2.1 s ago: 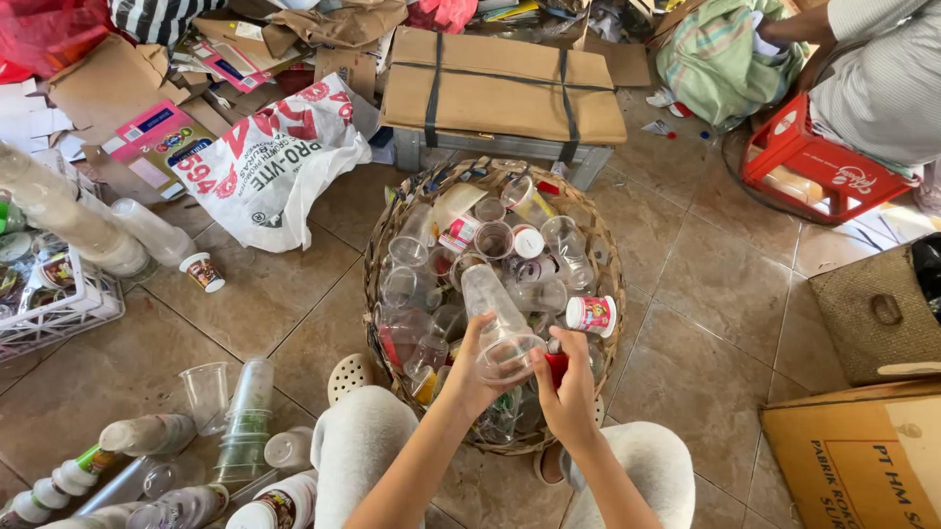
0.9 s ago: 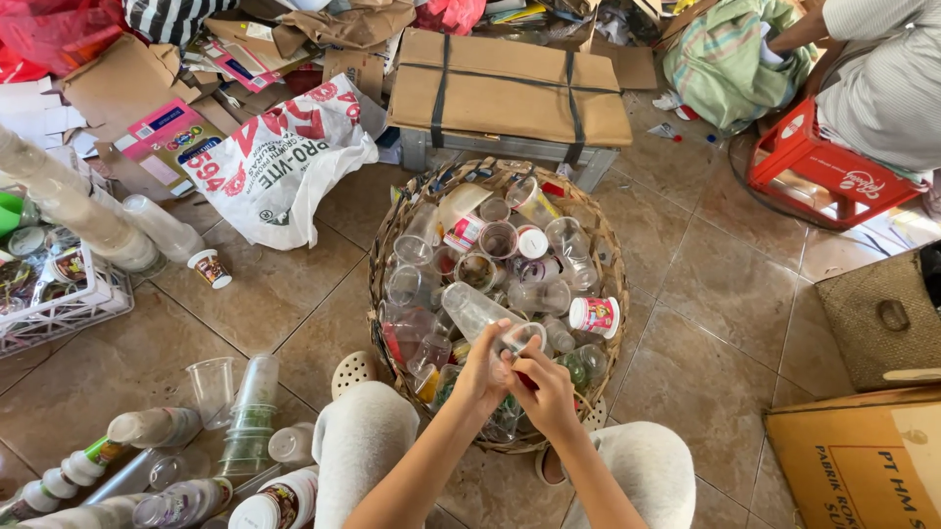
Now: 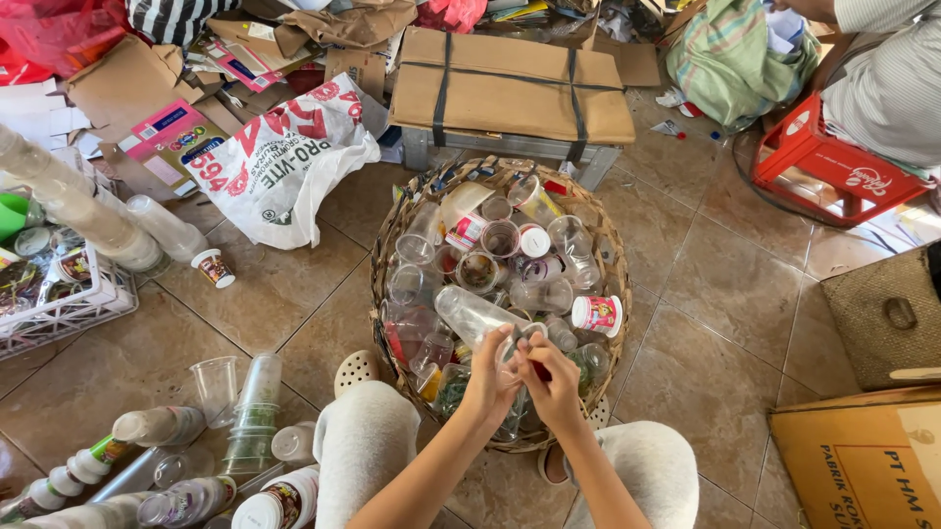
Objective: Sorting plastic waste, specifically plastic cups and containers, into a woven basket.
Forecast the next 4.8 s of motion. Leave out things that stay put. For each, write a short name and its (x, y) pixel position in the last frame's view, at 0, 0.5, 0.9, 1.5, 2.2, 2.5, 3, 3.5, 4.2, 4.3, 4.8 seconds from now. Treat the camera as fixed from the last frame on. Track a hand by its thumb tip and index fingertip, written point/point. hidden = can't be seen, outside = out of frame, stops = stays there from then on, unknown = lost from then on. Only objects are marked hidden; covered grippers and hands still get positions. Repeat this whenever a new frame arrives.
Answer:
right hand: (512, 359)/(520, 361) (520, 365)/(531, 365) (535, 354)/(534, 350) (546, 341)/(541, 336) (502, 365)/(511, 365) (513, 358)/(518, 356) (529, 348)/(532, 362) (514, 360)/(519, 359) (522, 356)/(523, 356) (521, 354)/(522, 354) (534, 346)/(530, 351)

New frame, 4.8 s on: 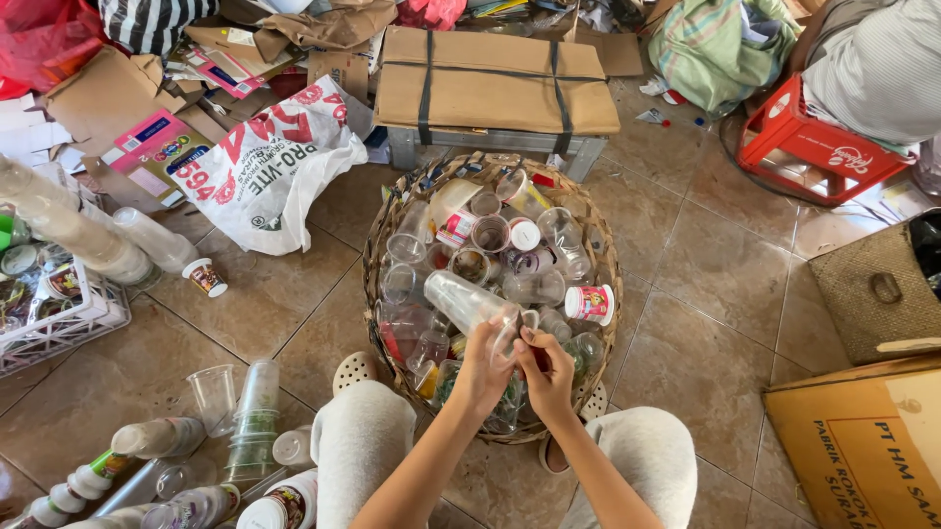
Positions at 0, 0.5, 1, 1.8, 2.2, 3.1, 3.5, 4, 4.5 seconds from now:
red utility knife: (540, 357) (541, 357) (528, 369) (526, 372) (526, 373) (532, 359) (528, 362) (527, 363) (524, 375)
left hand: (497, 314)/(510, 310) (490, 321)/(524, 316) (482, 314)/(510, 310) (488, 314)/(517, 312) (491, 318)/(509, 310) (496, 326)/(474, 306) (495, 327)/(486, 308) (490, 319)/(475, 303) (498, 328)/(475, 300)
right hand: (520, 340)/(515, 345) (523, 342)/(520, 338) (501, 352)/(501, 348) (501, 353)/(500, 359) (503, 352)/(500, 359) (518, 343)/(513, 348) (519, 342)/(516, 358) (518, 342)/(519, 356) (530, 334)/(525, 347)

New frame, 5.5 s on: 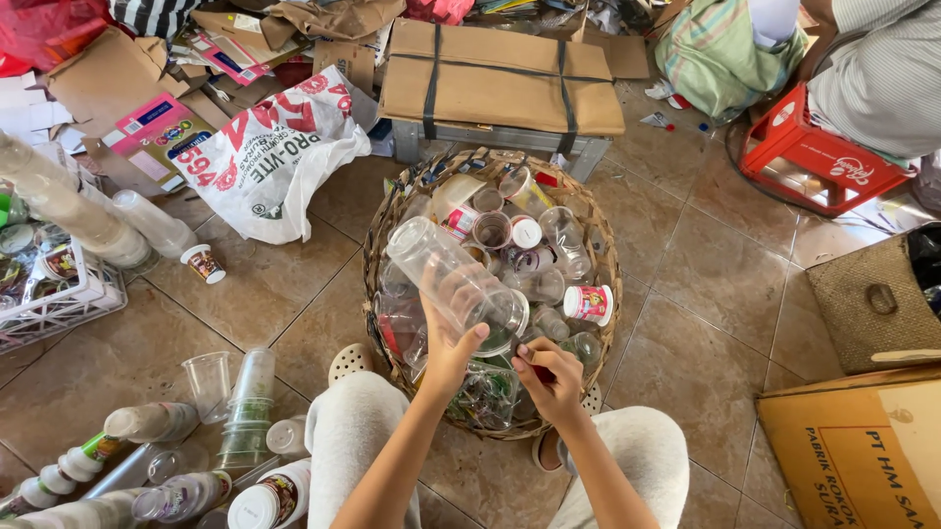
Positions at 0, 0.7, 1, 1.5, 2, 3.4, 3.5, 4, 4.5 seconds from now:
tall clear plastic cup: (456, 282) (417, 310) (422, 306) (466, 311) (468, 312) (455, 300) (452, 300) (459, 301) (460, 303)
red utility knife: (541, 373) (523, 378) (526, 374) (515, 378) (523, 369) (537, 353) (529, 357) (523, 353) (513, 356)
left hand: (497, 325)/(439, 254) (479, 311)/(397, 289) (470, 309)/(405, 290) (471, 309)/(479, 308) (480, 307)/(497, 306) (481, 304)/(458, 289) (471, 304)/(454, 290) (470, 301)/(472, 296) (464, 288)/(483, 287)
right hand: (513, 358)/(514, 358) (496, 362)/(492, 361) (502, 355)/(497, 353) (491, 361)/(488, 361) (495, 351)/(496, 358) (519, 337)/(516, 343) (506, 341)/(504, 349) (500, 336)/(498, 346) (485, 339)/(493, 354)

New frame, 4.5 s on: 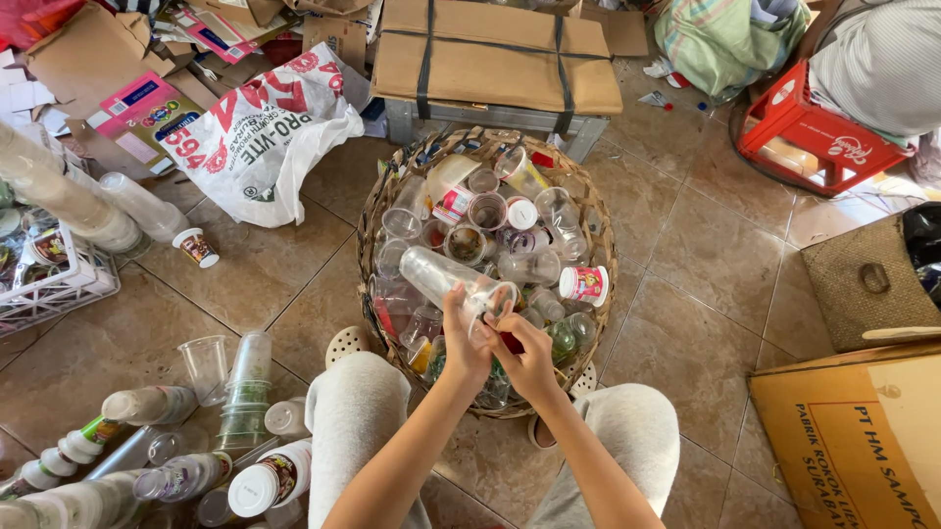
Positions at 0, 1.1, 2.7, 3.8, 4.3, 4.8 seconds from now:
tall clear plastic cup: (457, 288) (454, 276) (525, 241) (526, 243) (534, 239) (529, 245)
red utility knife: (510, 341) (543, 331) (543, 342) (550, 344) stops
left hand: (460, 272)/(480, 271) (442, 271)/(478, 265) unknown
right hand: (482, 323)/(490, 339) (509, 322)/(539, 289) (554, 286)/(558, 267) (561, 288)/(559, 271) (564, 277)/(567, 267) (565, 288)/(566, 273)

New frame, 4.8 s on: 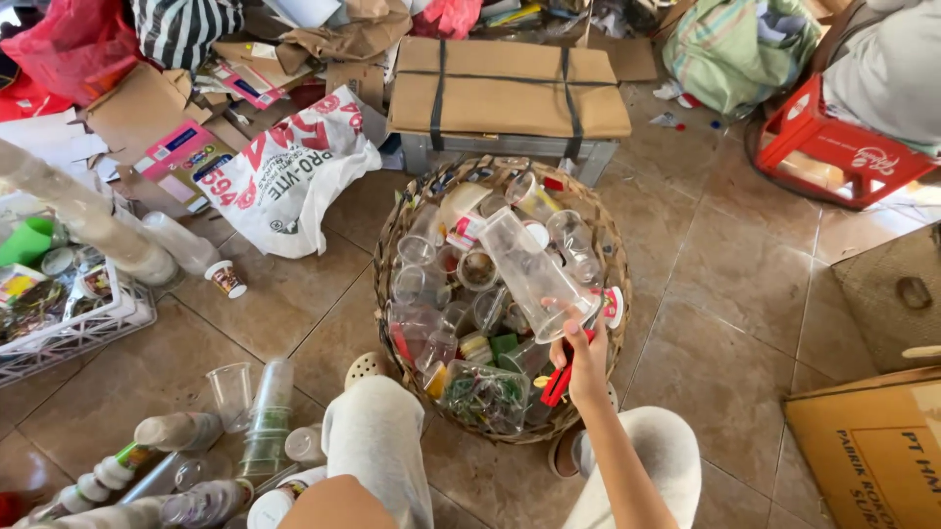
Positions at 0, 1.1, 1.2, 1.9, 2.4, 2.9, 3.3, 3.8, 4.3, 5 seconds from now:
tall clear plastic cup: (535, 273) (491, 306) (490, 309) (493, 307) (495, 316) (498, 318) (497, 319) (498, 323) (482, 313) (447, 309)
red utility knife: (562, 376) (543, 343) (546, 349) (555, 355) (526, 369) (526, 368) (526, 363) (529, 366) (529, 369) (534, 373)
left hand: outside/(908, 522) (499, 314)/(509, 310) (506, 316)/(511, 314) (486, 307)/(501, 303) (494, 314)/(518, 330) (499, 324)/(516, 325) (500, 321)/(520, 332) (503, 324)/(512, 337) (500, 326)/(473, 316) (497, 327)/(417, 305)
right hand: (572, 316)/(573, 300) (495, 355)/(536, 310) (502, 353)/(531, 314) (542, 352)/(554, 324) (500, 373)/(497, 356) (499, 373)/(495, 356) (502, 367)/(497, 352) (511, 357)/(509, 341) (511, 355)/(509, 334) (509, 363)/(508, 339)

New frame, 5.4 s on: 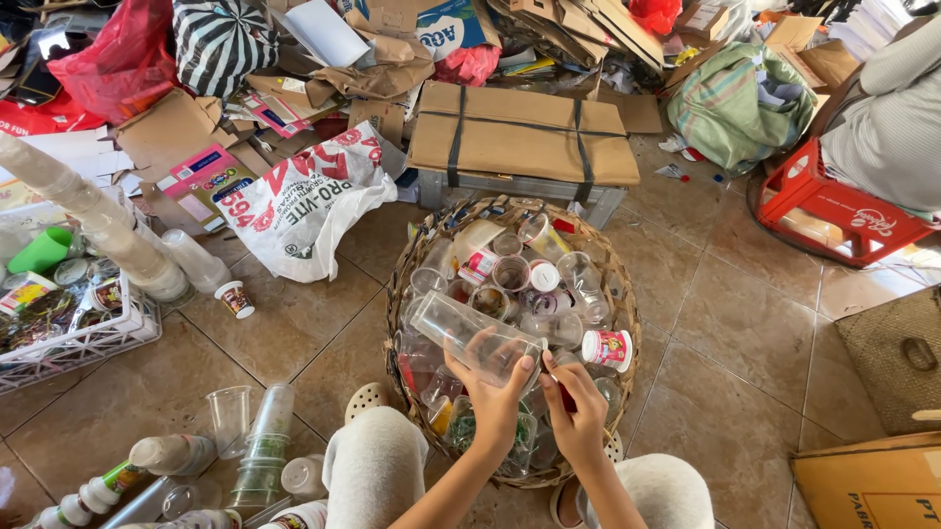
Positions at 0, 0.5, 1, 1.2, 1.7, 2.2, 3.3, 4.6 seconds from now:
tall clear plastic cup: (478, 339) (482, 343) (481, 328) (473, 323) (483, 329) (471, 323) (444, 319) (420, 313)
red utility knife: (565, 394) (553, 394) (563, 389) (558, 398) (574, 386) (562, 391) (531, 403) (525, 422)
left hand: (527, 364)/(450, 330) (513, 358)/(470, 340) (520, 357)/(463, 325) (521, 354)/(448, 314) (535, 364)/(453, 311) (526, 354)/(442, 309) (507, 347)/(411, 303) (476, 333)/(390, 300)
right hand: (539, 381)/(541, 356) (529, 379)/(530, 355) (538, 375)/(539, 352) (534, 383)/(533, 360) (545, 372)/(548, 349) (536, 379)/(535, 356) (510, 400)/(504, 386) (518, 435)/(528, 439)

